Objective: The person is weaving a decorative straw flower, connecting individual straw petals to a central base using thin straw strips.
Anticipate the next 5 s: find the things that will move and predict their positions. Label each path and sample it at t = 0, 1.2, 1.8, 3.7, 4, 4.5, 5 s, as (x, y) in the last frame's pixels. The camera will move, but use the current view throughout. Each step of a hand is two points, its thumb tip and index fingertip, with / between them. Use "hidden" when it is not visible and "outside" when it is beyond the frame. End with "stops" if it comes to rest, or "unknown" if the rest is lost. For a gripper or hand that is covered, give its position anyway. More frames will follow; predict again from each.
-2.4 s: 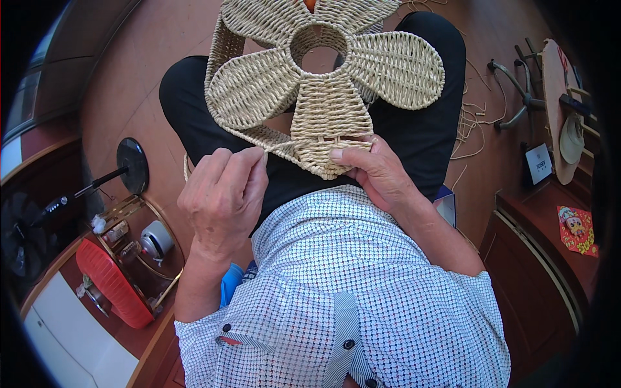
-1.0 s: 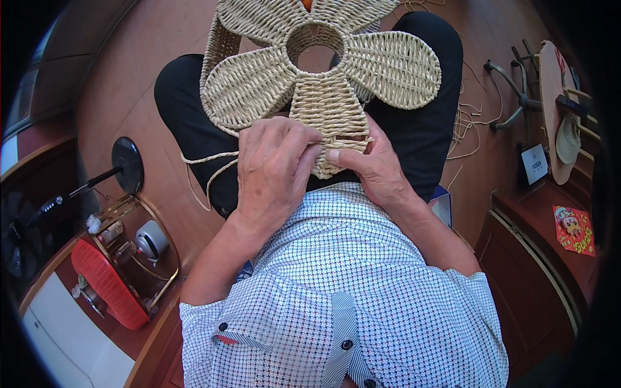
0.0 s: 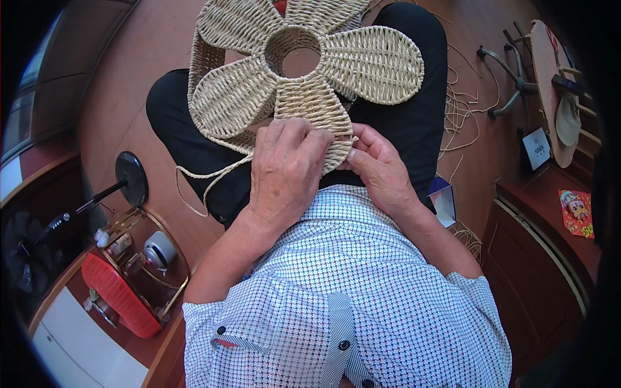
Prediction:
thin twisted straw strip: (202, 176) (393, 140) (416, 142) (439, 163) (444, 145) (393, 122) (395, 134)
left hand: (323, 147)/(327, 136) (472, 166)/(474, 159) (258, 142)/(262, 132) (355, 145)/(359, 133) (350, 141)/(350, 136) (330, 138)/(321, 138) (314, 146)/(313, 140)
right hand: (348, 151)/(335, 127) (430, 149)/(425, 128) (489, 118)/(476, 146) (518, 151)/(499, 189) (526, 151)/(491, 169) (349, 143)/(347, 123) (343, 138)/(347, 110)

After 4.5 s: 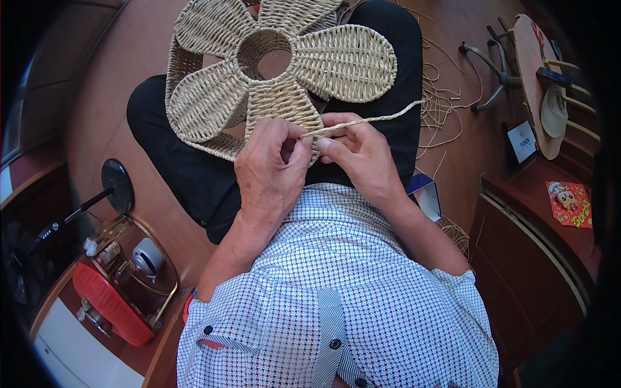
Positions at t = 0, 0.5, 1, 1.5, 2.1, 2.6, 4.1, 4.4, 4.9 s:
thin twisted straw strip: (369, 119) (372, 132) (372, 121) (366, 87) (401, 132) (451, 127) (417, 153) (351, 114) (349, 132)
left hand: (305, 138)/(297, 138) (290, 147)/(288, 141) (299, 147)/(298, 137) (285, 134)/(288, 125) (326, 131)/(325, 118) (353, 128)/(357, 114) (315, 210)/(314, 202) (301, 197)/(303, 183) (286, 161)/(289, 144)
right hand: (325, 143)/(323, 122) (319, 137)/(324, 110) (322, 138)/(325, 107) (338, 143)/(327, 118) (433, 116)/(441, 115) (552, 113)/(552, 118) (535, 55)/(518, 35) (381, 106)/(377, 100) (374, 130)/(379, 126)

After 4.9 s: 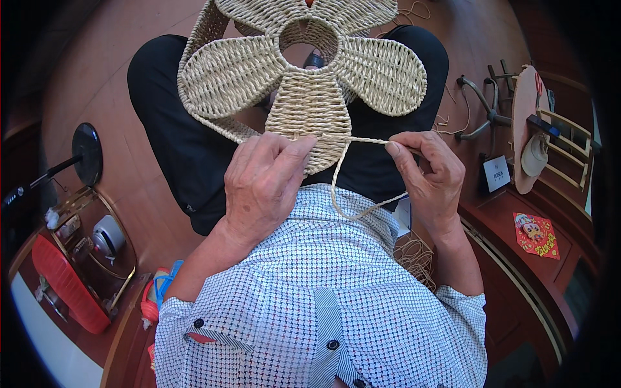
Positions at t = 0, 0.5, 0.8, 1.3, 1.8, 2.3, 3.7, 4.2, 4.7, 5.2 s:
woven straw flower basket: (308, 73) (309, 73) (309, 74) (309, 74) (309, 74) (308, 74) (290, 77) (290, 77) (291, 79) (283, 78)
thin twisted straw strip: (369, 141) (366, 142) (361, 144) (353, 185) (334, 190) (340, 188) (331, 206) stops
left hand: (298, 156)/(309, 139) (301, 158)/(311, 142) (301, 157)/(311, 141) (275, 144)/(282, 131) (289, 151)/(298, 137) (291, 150)/(297, 139) (280, 141)/(283, 135) (274, 142)/(279, 135) (277, 147)/(284, 140) (262, 152)/(266, 142)
right hand: (394, 144)/(398, 141) (383, 151)/(391, 143) (378, 154)/(386, 147) (355, 135)/(349, 117) (325, 140)/(314, 120) (322, 139)/(310, 117) (298, 149)/(291, 110) (302, 153)/(289, 113) (305, 155)/(287, 111) (305, 154)/(293, 109)

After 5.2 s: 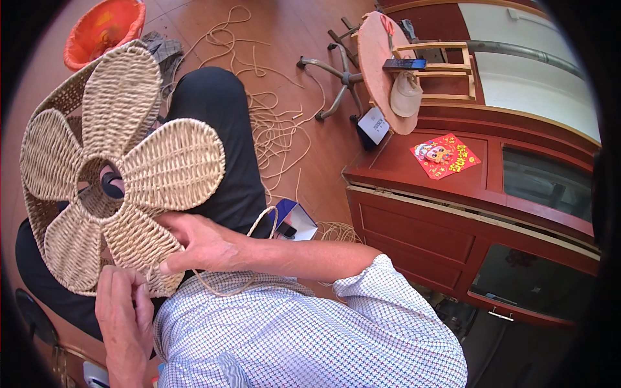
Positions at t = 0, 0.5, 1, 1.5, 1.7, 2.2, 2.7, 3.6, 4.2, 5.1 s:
woven straw flower basket: (115, 215) (127, 211) (139, 196) (143, 195) (143, 194) (144, 192) (141, 195) (142, 193) (138, 193) (134, 198)
thin twisted straw strip: (221, 294) (230, 235) (170, 255) (248, 213) (249, 208) (248, 208) (244, 213) (244, 208) (103, 291) (130, 278)
left hand: (141, 283)/(138, 277) (132, 294)/(129, 288) (153, 277)/(146, 268) (159, 285)/(154, 270) (158, 286)/(152, 269) (162, 286)/(152, 265) (148, 284)/(142, 262) (136, 278)/(123, 244) (59, 347)/(46, 331) (122, 297)/(113, 281)
right hand: (170, 268)/(145, 222) (164, 285)/(144, 262) (180, 261)/(175, 248) (176, 267)/(179, 265) (175, 268)/(176, 266) (176, 265)/(176, 263) (177, 266)/(167, 263) (172, 267)/(154, 254) (218, 245)/(209, 204) (210, 247)/(203, 210)

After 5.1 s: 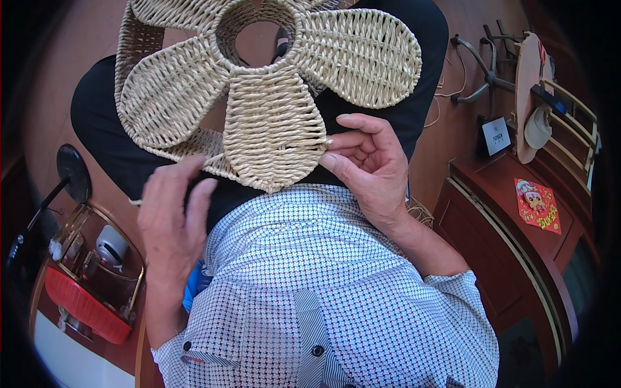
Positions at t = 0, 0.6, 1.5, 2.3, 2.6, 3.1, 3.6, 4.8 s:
woven straw flower basket: (261, 72) (256, 70) (235, 85) (225, 91) (271, 78) (267, 71) (234, 86) (234, 88)
thin twisted straw strip: (212, 160) (191, 169) hidden hidden (193, 158) (153, 164) (149, 172) (147, 172)
left hand: (190, 177)/(187, 157) (161, 177)/(153, 160) (163, 185)/(180, 181) (144, 147)/(145, 158) (150, 130)/(144, 137) (266, 148)/(272, 135) (256, 159)/(261, 145) (251, 162)/(256, 153)
right hand: (327, 158)/(336, 118) (316, 148)/(320, 119) (265, 150)/(251, 136) (265, 157)/(256, 148) (309, 155)/(299, 123) (312, 148)/(307, 109) (285, 161)/(278, 118) (283, 155)/(282, 120)

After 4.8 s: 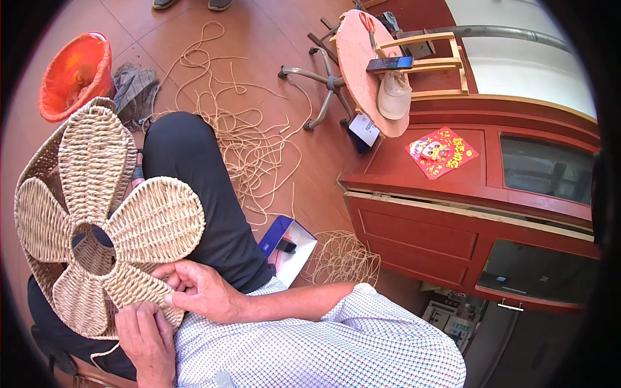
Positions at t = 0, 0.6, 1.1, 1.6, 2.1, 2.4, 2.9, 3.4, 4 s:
woven straw flower basket: (113, 270) (120, 259) (118, 258) (119, 257) (116, 258) (117, 250) (110, 273) stops
left hand: (154, 314)/(151, 310) (166, 302)/(161, 298) (164, 301)/(158, 298) (167, 314)/(162, 295) (129, 318)/(121, 309) (134, 322)/(119, 306) (126, 323)/(114, 313) (129, 316)/(116, 303) (131, 315)/(115, 303)
right hand: (169, 300)/(155, 271) (183, 290)/(169, 262) (184, 291)/(169, 262) (183, 290)/(167, 261) (173, 299)/(159, 266) (168, 299)/(151, 261) (160, 309)/(142, 265) (202, 267)/(190, 251) (203, 266)/(191, 259)

